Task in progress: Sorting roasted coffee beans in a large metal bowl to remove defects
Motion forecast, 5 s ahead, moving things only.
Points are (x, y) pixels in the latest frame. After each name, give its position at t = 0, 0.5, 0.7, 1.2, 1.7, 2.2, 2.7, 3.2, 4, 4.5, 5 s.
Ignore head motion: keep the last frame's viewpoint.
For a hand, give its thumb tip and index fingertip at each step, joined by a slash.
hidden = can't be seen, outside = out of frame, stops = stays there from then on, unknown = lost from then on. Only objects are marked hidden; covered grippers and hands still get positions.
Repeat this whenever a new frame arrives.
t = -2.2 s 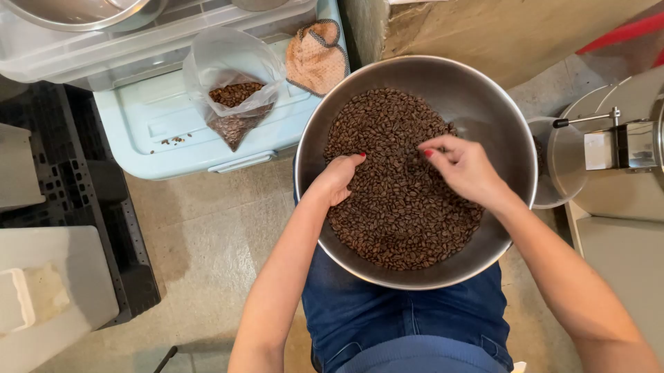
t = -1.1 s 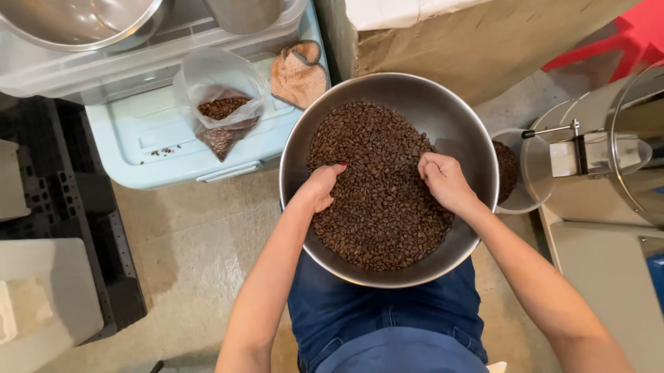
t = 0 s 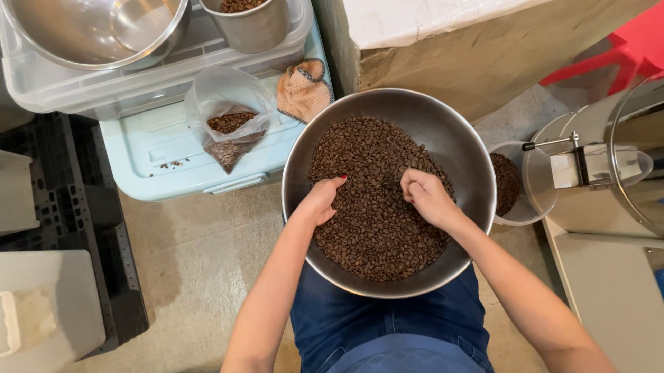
left hand: (344, 177)/(333, 183) (354, 171)/(338, 180) (348, 174)/(335, 181) (346, 175)/(335, 184) (348, 173)/(340, 182) (348, 173)/(337, 182) (354, 166)/(339, 175) (352, 168)/(338, 178) stops
right hand: (413, 187)/(405, 196) (384, 195)/(375, 191) (389, 188)/(384, 189) (396, 196)/(387, 189) (389, 195)/(385, 187) (394, 188)/(388, 188) (400, 192)/(386, 196) (392, 189)/(382, 186) (356, 191)/(348, 187) (399, 172)/(394, 177) (408, 201)/(395, 202)

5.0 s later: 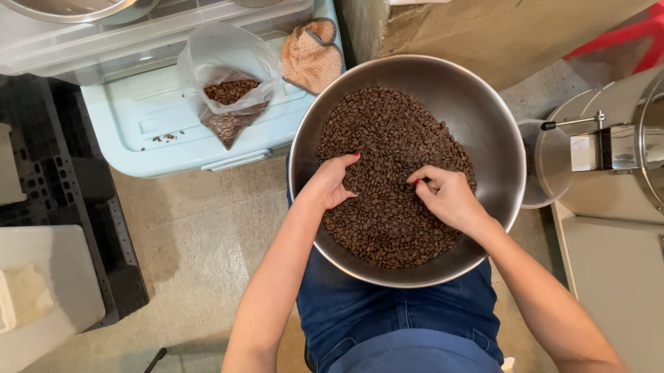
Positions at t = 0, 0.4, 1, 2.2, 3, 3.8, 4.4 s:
right hand: (425, 185)/(411, 186) (420, 185)/(407, 182) (402, 180)/(393, 172) (418, 169)/(412, 171) (368, 185)/(362, 181) (386, 184)/(372, 179) (367, 188)/(363, 186)

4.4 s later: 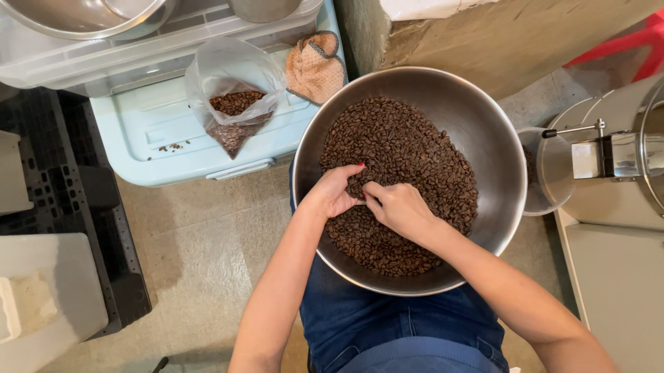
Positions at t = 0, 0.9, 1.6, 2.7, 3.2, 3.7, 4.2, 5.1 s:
clear plastic bag of coffee beans: (234, 97) (234, 97) (234, 97) (230, 94) (232, 91) (231, 78) (239, 83) (238, 91)
left hand: (361, 162)/(370, 170) (364, 165)/(367, 163) (354, 184)/(357, 174) (242, 113)/(222, 96) (224, 113)/(207, 81) (221, 92)/(180, 42) (224, 102)/(182, 52) (222, 114)/(188, 69)
right hand: (369, 195)/(366, 194) (396, 196)/(395, 194) (223, 88)/(219, 85) (420, 144)/(458, 132) (487, 146)/(502, 151) (501, 148)/(460, 95) (535, 110)/(497, 153) (504, 113)/(468, 138)

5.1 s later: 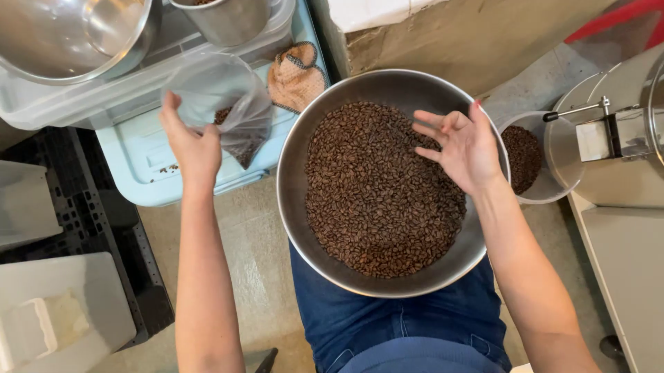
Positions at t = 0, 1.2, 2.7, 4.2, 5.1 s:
clear plastic bag of coffee beans: (222, 108) (234, 117) stops
left hand: (207, 131)/(170, 93) (334, 153)/(323, 140) (336, 147)/(332, 151) (335, 146)/(337, 147) (338, 151)/(339, 153)
right hand: (478, 104)/(445, 132) (441, 153)/(419, 153) (423, 159)/(408, 165) (364, 164)/(358, 166) (398, 194)/(386, 193)

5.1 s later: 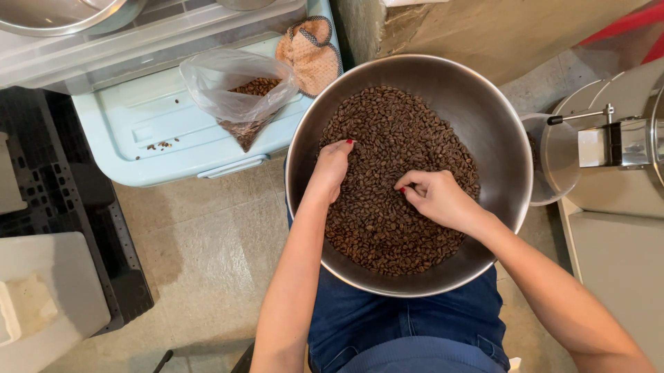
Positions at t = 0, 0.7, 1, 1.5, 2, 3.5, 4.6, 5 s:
left hand: (351, 141)/(349, 142) (349, 145)/(347, 146) (350, 146)/(347, 146) (348, 147)/(347, 146) (350, 148)/(347, 146) (353, 158)/(349, 156) stops
right hand: (412, 190)/(399, 189) (408, 228)/(395, 223) (405, 226)/(395, 222) (436, 220)/(427, 230) (430, 261)/(417, 261) (391, 211)/(378, 209) (379, 222)/(372, 220) (398, 200)/(388, 205)

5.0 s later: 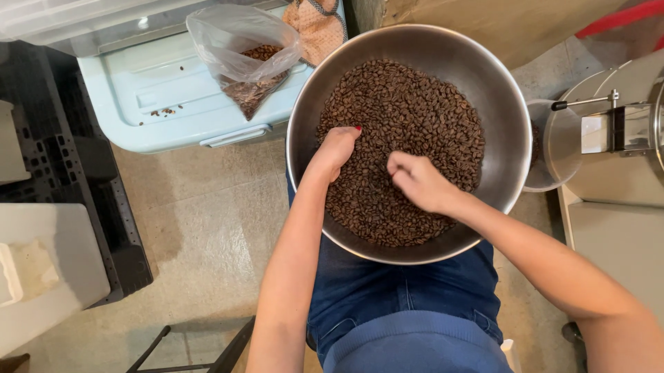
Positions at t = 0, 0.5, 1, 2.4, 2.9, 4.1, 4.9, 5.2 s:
left hand: (358, 129)/(356, 130) (359, 132)/(357, 133) (359, 131)/(358, 133) (359, 131)/(358, 131) (356, 130)/(357, 131) (359, 128)/(366, 128) (337, 130)/(385, 121) (331, 131)/(370, 118)
right hand: (399, 171)/(389, 176) (391, 197)/(380, 197) (389, 201)/(380, 199) (395, 165)/(393, 167) (379, 173)/(367, 176) (378, 166)/(372, 161) (395, 127)/(385, 127) (390, 96)/(379, 99)

